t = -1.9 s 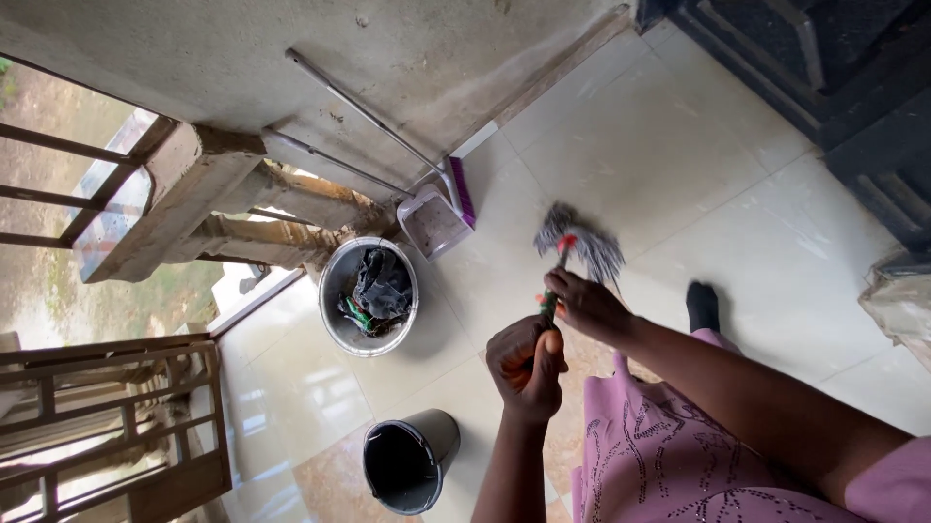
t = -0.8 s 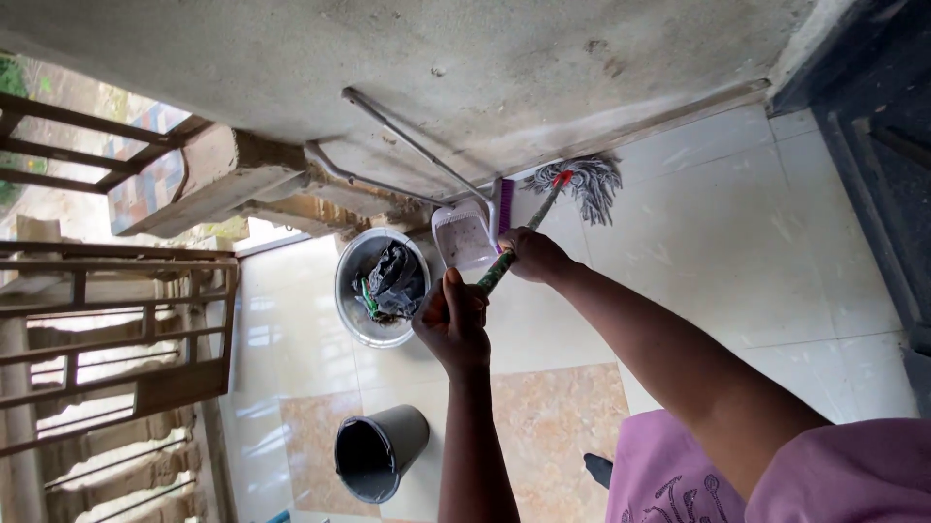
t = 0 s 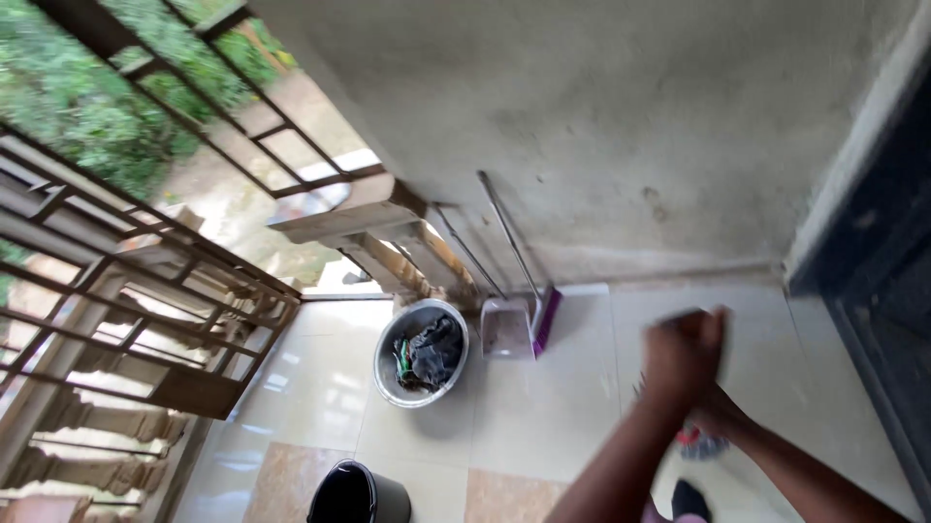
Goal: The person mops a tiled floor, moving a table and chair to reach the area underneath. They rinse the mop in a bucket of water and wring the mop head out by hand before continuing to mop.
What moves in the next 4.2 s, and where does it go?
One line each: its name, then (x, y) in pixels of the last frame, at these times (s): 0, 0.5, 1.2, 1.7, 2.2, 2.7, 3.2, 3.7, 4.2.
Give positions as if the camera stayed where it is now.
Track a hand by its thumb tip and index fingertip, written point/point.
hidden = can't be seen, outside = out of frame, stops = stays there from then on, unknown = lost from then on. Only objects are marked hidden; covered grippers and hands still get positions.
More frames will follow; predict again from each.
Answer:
string mop with green floral handle: (698, 436) outside outside outside outside outside outside outside outside
left hand: (725, 312)/(717, 338) outside outside outside outside outside outside outside outside
right hand: (654, 390)/(648, 370) outside/(667, 501) outside outside outside outside outside outside outside

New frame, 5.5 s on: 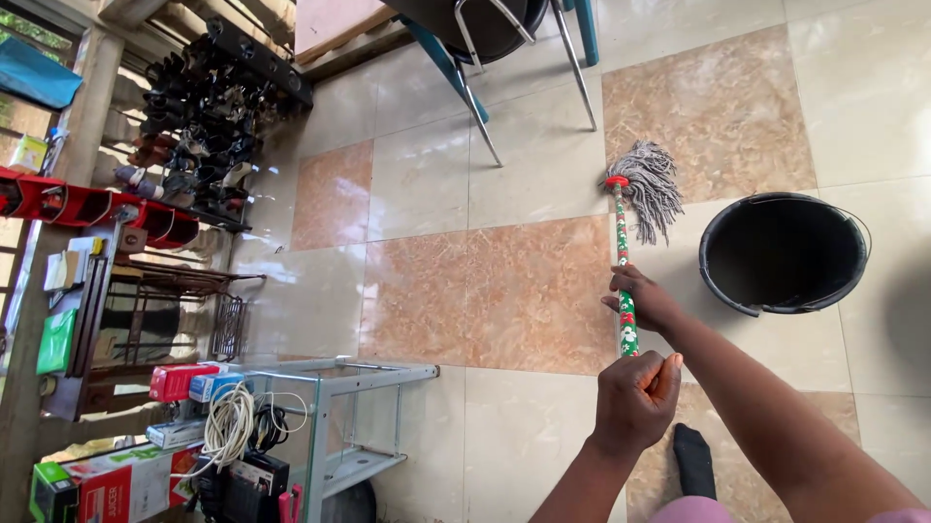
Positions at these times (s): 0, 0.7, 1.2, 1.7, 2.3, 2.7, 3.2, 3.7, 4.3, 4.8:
string mop with green floral handle: (623, 254) (473, 442) (350, 494) (354, 406) (355, 232) (352, 153) (319, 148) (319, 232) (271, 286) (254, 242)
left hand: (680, 359)/(654, 387) (585, 520)/(577, 522) outside (279, 513)/outside (313, 274)/(304, 293) (332, 176)/(322, 190) (267, 138)/(270, 155) (211, 206)/(220, 220) (173, 317)/(176, 330) (181, 273)/(174, 290)
right hand: (606, 303)/(615, 293) (527, 455)/(525, 439) (445, 522)/outside (392, 411)/(407, 406) (383, 270)/(392, 259) (384, 205)/(385, 188) (342, 200)/(357, 198) (343, 290)/(353, 284) (299, 327)/(312, 325) (287, 281)/(297, 280)

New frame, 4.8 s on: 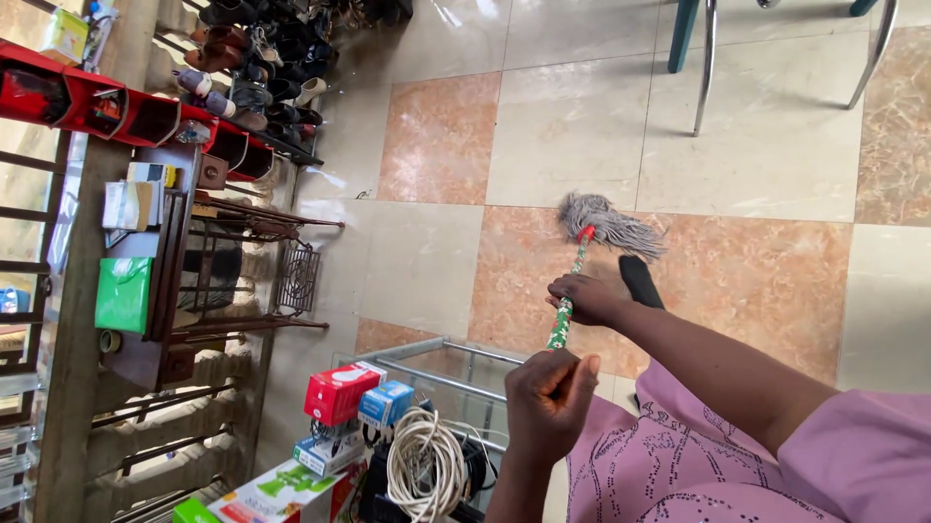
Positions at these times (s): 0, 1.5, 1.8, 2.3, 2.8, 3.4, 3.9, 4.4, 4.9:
string mop with green floral handle: (577, 261) (474, 14) (477, 70) (416, 89) (348, 62) outside outside outside outside
left hand: (592, 356)/(572, 384) outside outside/(406, 10) (318, 67)/(316, 88) (296, 56)/(288, 73) outside outside outside outside
right hand: (549, 302)/(560, 300) (466, 91)/(473, 87) (505, 116)/(512, 112) (426, 152)/(444, 152) (373, 121)/(386, 124) outside outside outside outside

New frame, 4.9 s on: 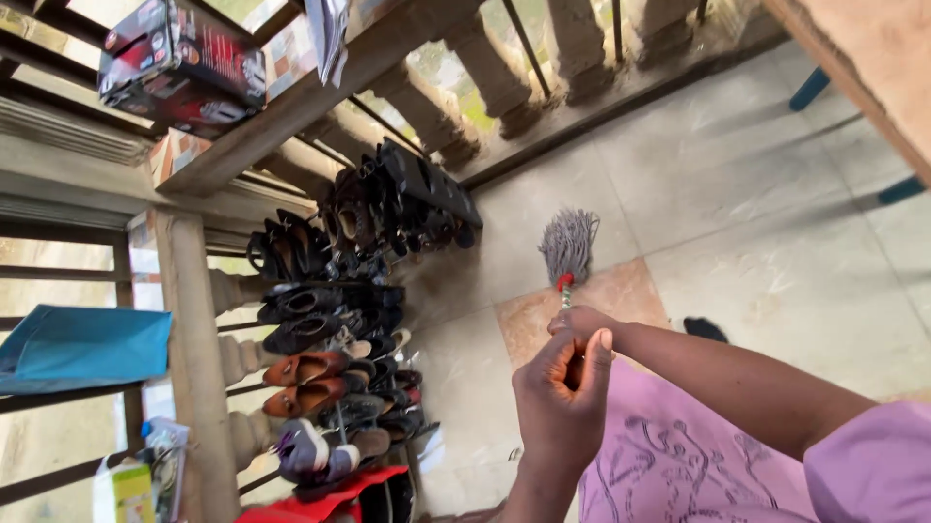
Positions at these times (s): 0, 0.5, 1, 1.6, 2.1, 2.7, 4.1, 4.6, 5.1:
string mop with green floral handle: (566, 296) (543, 421) (475, 324) (417, 173) (411, 149) (484, 167) (534, 304) (501, 181) (498, 146)
left hand: (604, 338)/(597, 365) outside (489, 441)/(485, 451) (408, 222)/(417, 232) (324, 180)/(347, 187) (378, 205)/(401, 220) (473, 415)/(472, 425) (519, 280)/(507, 294) unknown
right hand: (556, 350)/(562, 342) (536, 456)/(540, 446) (485, 364)/(497, 359) (428, 226)/(437, 224) (409, 210)/(420, 208) (474, 220)/(486, 218) (500, 325)/(513, 330) (489, 233)/(498, 231) (471, 177)/(476, 175)

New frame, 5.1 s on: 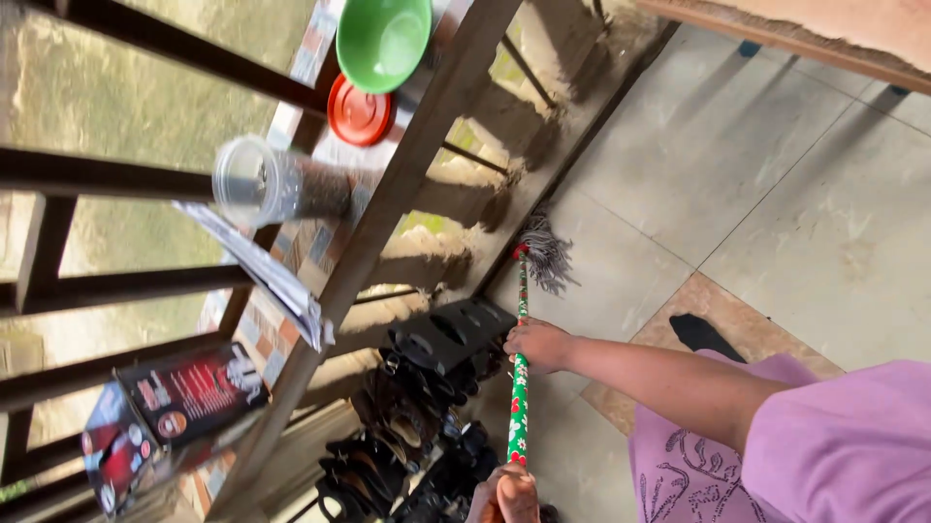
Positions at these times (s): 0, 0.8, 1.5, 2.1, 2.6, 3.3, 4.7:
string mop with green floral handle: (522, 312) (516, 272) (514, 326) (577, 124) (620, 82) (638, 77) (661, 294)
right hand: (517, 362)/(520, 356) (501, 288)/(513, 290) (467, 350)/(486, 356) (558, 123)/(578, 131) (600, 90)/(613, 98) (637, 67)/(655, 47) (577, 272)/(589, 286)

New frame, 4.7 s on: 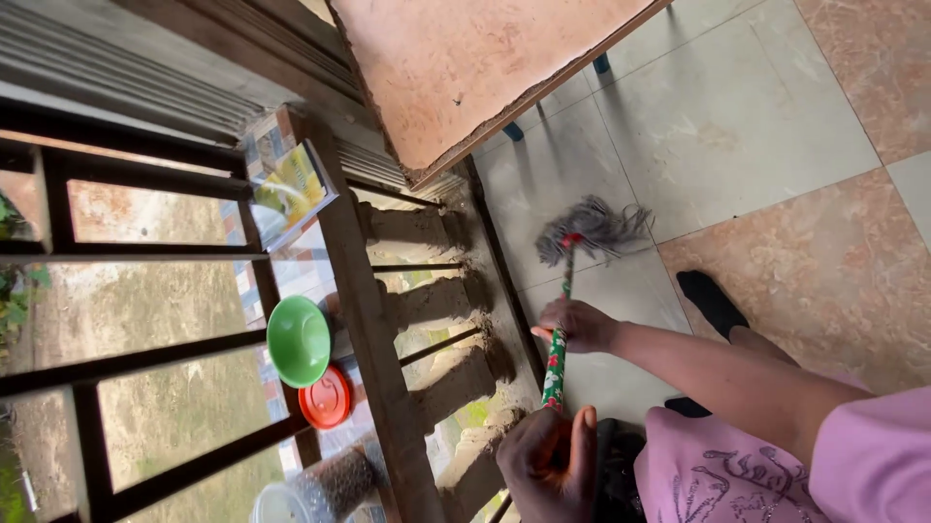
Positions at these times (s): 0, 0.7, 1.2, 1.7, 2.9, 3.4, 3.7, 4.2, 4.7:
string mop with green floral handle: (566, 291) (493, 203) (580, 160) (729, 326) (611, 126) (586, 127) (628, 122) (729, 414) outside
left hand: (577, 407)/(562, 448) (472, 224)/(489, 249) (498, 192)/(514, 227) (575, 323)/(591, 363) (670, 143)/(656, 168) (595, 139)/(611, 153) (600, 134)/(618, 163) (764, 371)/(765, 415) outside
right hand: (536, 335)/(554, 335) (495, 220)/(498, 213) (546, 232)/(556, 226) (675, 339)/(685, 333) (589, 143)/(596, 131) (558, 150)/(577, 143) (573, 199)/(592, 200) (678, 402)/(692, 396) (831, 462)/(812, 438)

